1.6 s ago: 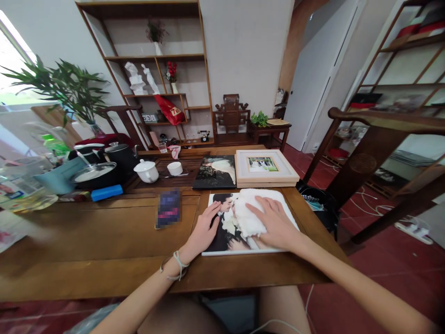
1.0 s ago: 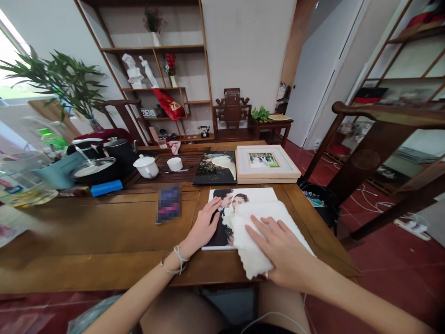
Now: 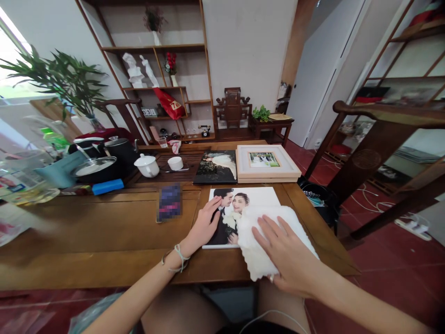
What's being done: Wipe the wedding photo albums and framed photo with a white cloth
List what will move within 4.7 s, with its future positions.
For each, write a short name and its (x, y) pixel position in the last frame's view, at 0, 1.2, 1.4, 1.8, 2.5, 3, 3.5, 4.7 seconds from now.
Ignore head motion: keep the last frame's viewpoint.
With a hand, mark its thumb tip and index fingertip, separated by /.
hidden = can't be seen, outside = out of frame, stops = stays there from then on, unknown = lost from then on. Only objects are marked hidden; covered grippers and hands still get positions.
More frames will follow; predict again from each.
white cloth: (275, 240) (261, 215) (256, 193) (260, 218) (252, 193) (252, 231) (246, 238) (241, 187)
right hand: (268, 269)/(252, 229) (252, 238)/(242, 208) (244, 210)/(241, 188) (243, 240)/(240, 210) (235, 206)/(237, 186) (233, 260)/(231, 223) (222, 266)/(225, 224) (229, 195)/(229, 191)

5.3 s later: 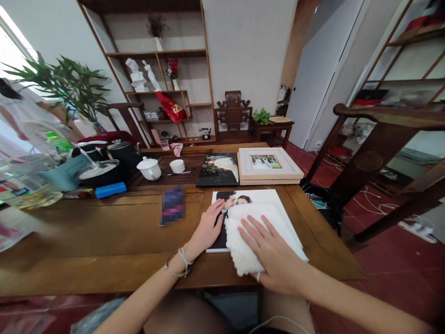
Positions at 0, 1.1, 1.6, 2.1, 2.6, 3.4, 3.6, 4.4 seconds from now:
white cloth: (261, 237) (251, 225) (258, 208) (263, 198) (256, 213) (257, 201) (257, 207) (257, 208)
right hand: (251, 268)/(237, 230) (242, 252)/(231, 220) (246, 230)/(241, 208) (250, 212)/(249, 199) (249, 236)/(242, 218) (244, 218)/(241, 201) (240, 224)/(237, 201) (243, 225)/(239, 202)

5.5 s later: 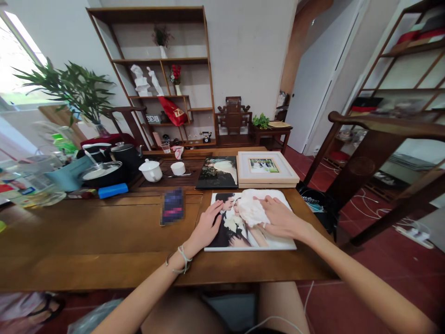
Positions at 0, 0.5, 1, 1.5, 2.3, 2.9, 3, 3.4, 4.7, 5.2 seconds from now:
white cloth: (263, 208) (263, 209) (263, 203) (262, 205) (270, 242) (258, 199) (260, 205) (260, 231) (244, 228) (252, 231)
right hand: (258, 225)/(255, 213) (263, 228)/(250, 206) (258, 215)/(258, 204) (257, 220)/(253, 211) (253, 257)/(253, 238) (253, 212)/(249, 192) (251, 220)/(252, 207) (255, 256)/(243, 225) (221, 248)/(227, 215) (236, 237)/(239, 220)

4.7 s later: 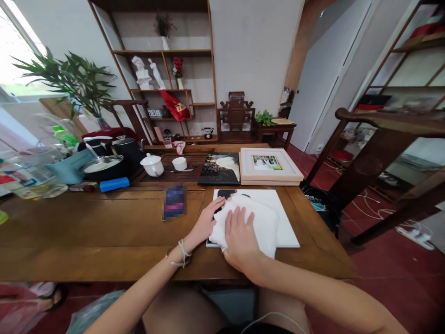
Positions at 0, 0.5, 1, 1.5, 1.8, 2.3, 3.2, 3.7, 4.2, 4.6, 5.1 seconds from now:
white cloth: (245, 225) (254, 228) (228, 194) (250, 199) (247, 222) (248, 202) (246, 217) (261, 200) (258, 219) (260, 197) (257, 219)
right hand: (223, 244)/(229, 212) (238, 234)/(241, 217) (216, 188)/(222, 191) (236, 213)/(237, 196) (233, 246)/(231, 215) (233, 219)/(233, 197) (227, 237)/(229, 208) (248, 217)/(247, 196) (247, 242)/(239, 213) (249, 212)/(245, 192) (244, 245)/(237, 215)

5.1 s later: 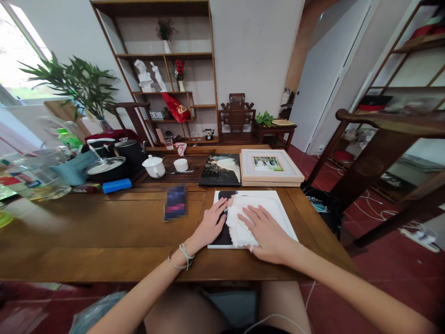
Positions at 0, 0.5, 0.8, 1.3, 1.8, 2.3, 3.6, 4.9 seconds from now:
white cloth: (258, 220) (256, 200) (260, 228) (261, 196) (260, 221) (269, 198) (265, 199) (273, 210)
right hand: (246, 246)/(238, 216) (246, 216)/(241, 196) (249, 255)/(241, 222) (248, 212)/(247, 192) (246, 241)/(245, 220) (256, 212)/(259, 199) (250, 211)/(256, 201) (259, 229)/(254, 204)

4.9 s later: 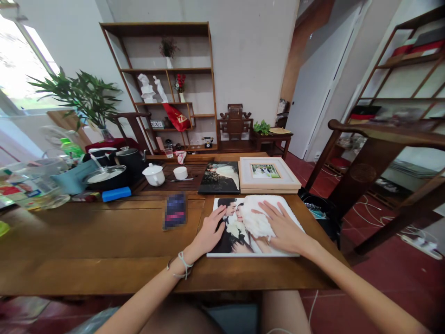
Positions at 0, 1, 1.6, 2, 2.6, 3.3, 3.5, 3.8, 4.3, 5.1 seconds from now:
white cloth: (271, 217) (262, 228) (264, 226) (261, 214) (276, 243) (261, 206) (261, 229) (257, 223) (242, 252) (236, 200)
right hand: (258, 237)/(252, 211) (251, 253)/(243, 225) (246, 239)/(253, 225) (253, 236)/(248, 205) (270, 271)/(260, 241) (252, 220)/(249, 208) (254, 252)/(252, 231) (248, 245)/(244, 218) (221, 279)/(218, 242) (225, 204)/(228, 201)

